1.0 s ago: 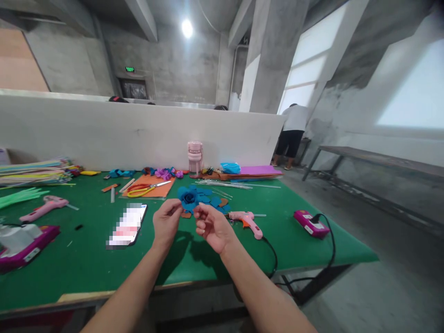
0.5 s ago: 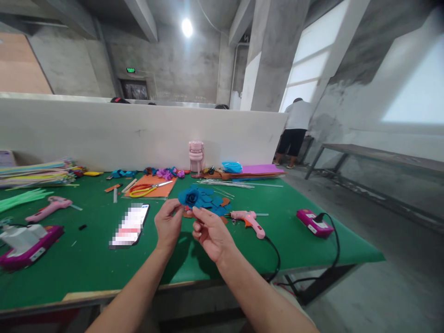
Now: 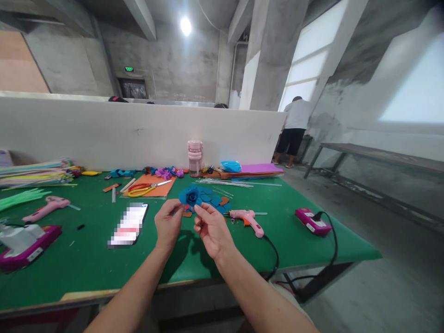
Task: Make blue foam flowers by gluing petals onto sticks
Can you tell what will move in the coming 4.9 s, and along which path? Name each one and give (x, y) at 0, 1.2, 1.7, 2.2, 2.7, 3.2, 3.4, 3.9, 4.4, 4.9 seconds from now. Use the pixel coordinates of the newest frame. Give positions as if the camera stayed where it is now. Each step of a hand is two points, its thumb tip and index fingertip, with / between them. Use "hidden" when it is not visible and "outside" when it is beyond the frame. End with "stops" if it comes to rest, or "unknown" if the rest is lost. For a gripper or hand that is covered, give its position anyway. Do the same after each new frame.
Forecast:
blue foam flower on a stick: (191, 197) (185, 195) (188, 194) (192, 197) (181, 195) (190, 195) (197, 199) (201, 246) (208, 242) (213, 245)
left hand: (183, 207)/(186, 205) (182, 207)/(184, 206) (184, 206)/(186, 206) (187, 207)/(188, 207) (187, 205)/(188, 205) (196, 210)/(194, 210) (202, 215)/(201, 215) (203, 271)/(201, 271) (215, 268)/(210, 265) (218, 270)/(213, 267)
right hand: (196, 207)/(199, 207) (190, 212)/(190, 210) (193, 210)/(194, 208) (195, 208)/(198, 208) (197, 206)/(196, 209) (201, 208)/(199, 204) (201, 215)/(200, 208) (199, 270)/(196, 259) (220, 258)/(213, 252) (218, 266)/(215, 258)

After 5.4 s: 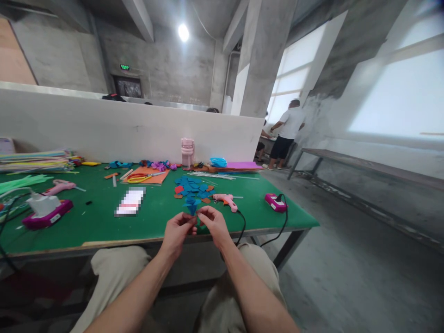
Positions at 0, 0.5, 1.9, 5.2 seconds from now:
blue foam flower on a stick: (192, 205) (193, 206) (185, 205) (179, 197)
pink hot glue gun: (228, 200) (228, 200) (227, 198) (207, 201)
left hand: (197, 219)/(193, 221) (198, 219)/(195, 221) (189, 211)/(188, 211) (181, 206)/(180, 204)
right hand: (199, 214)/(197, 213) (195, 216)/(195, 214) (231, 200)/(235, 201) (208, 214)/(207, 203)

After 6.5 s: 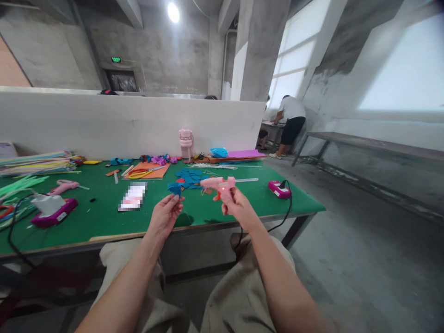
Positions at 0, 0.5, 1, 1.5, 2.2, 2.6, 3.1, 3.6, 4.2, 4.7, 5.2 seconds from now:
blue foam flower on a stick: (176, 190) (176, 189) (176, 190) (184, 192) (185, 191) (185, 191) (180, 190) (190, 193) (195, 196) (194, 205) (198, 206)
pink hot glue gun: (222, 187) (241, 187) (242, 189) (244, 193) stops
left hand: (180, 197)/(179, 197) (180, 198)/(179, 197) (180, 198)/(180, 198) (188, 202)/(187, 201) (188, 203)/(190, 198) (189, 203)/(189, 198) (183, 200)/(184, 196) (190, 204)/(192, 206) (196, 211)/(194, 212) (197, 213)/(196, 218) (193, 212)/(197, 212)
right hand: (223, 196)/(220, 189) (240, 188)/(240, 195) unknown

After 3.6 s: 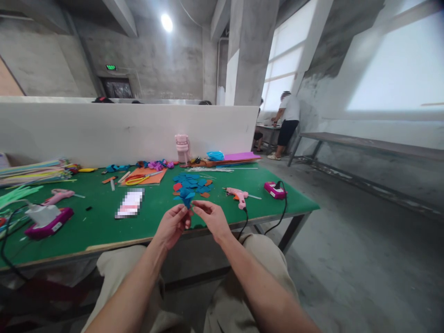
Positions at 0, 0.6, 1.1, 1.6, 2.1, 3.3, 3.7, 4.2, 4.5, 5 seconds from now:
blue foam flower on a stick: (187, 197) (192, 201) (191, 209) (195, 210) (183, 190) (196, 199) (195, 197) (192, 195) (191, 196) (197, 203)
left hand: (187, 209)/(189, 210) (193, 215)/(191, 216) (195, 217)/(194, 222) (190, 217)/(194, 215) (192, 211)/(190, 210) (200, 218)/(200, 218) (197, 215)/(196, 217) (197, 215)/(197, 217) (198, 215)/(197, 217) (193, 216)/(194, 216)
right hand: (195, 208)/(193, 203) (193, 212)/(194, 212) (195, 215)/(193, 215) (195, 215)/(195, 213) (203, 204)/(202, 206) (196, 210)/(193, 210) (196, 208)/(196, 208) (196, 208)/(195, 207) (203, 202)/(201, 206) (196, 214)/(195, 206)

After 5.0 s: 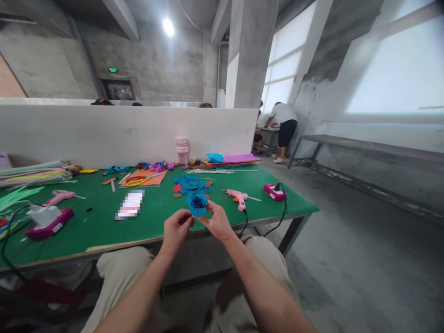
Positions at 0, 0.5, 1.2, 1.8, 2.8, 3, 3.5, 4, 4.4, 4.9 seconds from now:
blue foam flower on a stick: (197, 204) (197, 213) (187, 205) (190, 203) (190, 203) (191, 204) (194, 205) (195, 207) (191, 206) (184, 198)
left hand: (193, 218)/(195, 218) (191, 218)/(194, 215) (186, 213)/(187, 213) (186, 212)/(186, 212) (186, 213)/(187, 214) (187, 213)/(187, 214) (187, 213)/(188, 215) (188, 215)/(189, 215) (189, 216)/(191, 218) (194, 214)/(191, 214)
right hand: (196, 215)/(195, 208) (198, 216)/(194, 211) (202, 205)/(199, 213) (198, 210)/(198, 212) (200, 208)/(202, 211) (201, 207)/(201, 210) (206, 203)/(204, 208) (203, 206)/(204, 207) (213, 206)/(212, 206) (211, 199)/(209, 203)

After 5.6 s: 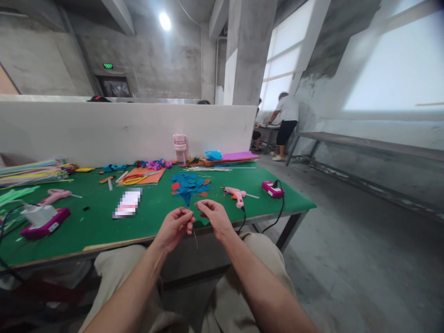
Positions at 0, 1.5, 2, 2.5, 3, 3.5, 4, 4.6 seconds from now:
blue foam flower on a stick: (187, 197) (153, 159) (145, 160) stops
left hand: (192, 214)/(190, 215) (147, 163)/(146, 164) (145, 169)/(143, 166) (168, 182)/(166, 185) (173, 178)/(174, 181) (205, 176)/(205, 178) (207, 168)/(209, 169) (186, 188)/(186, 188)

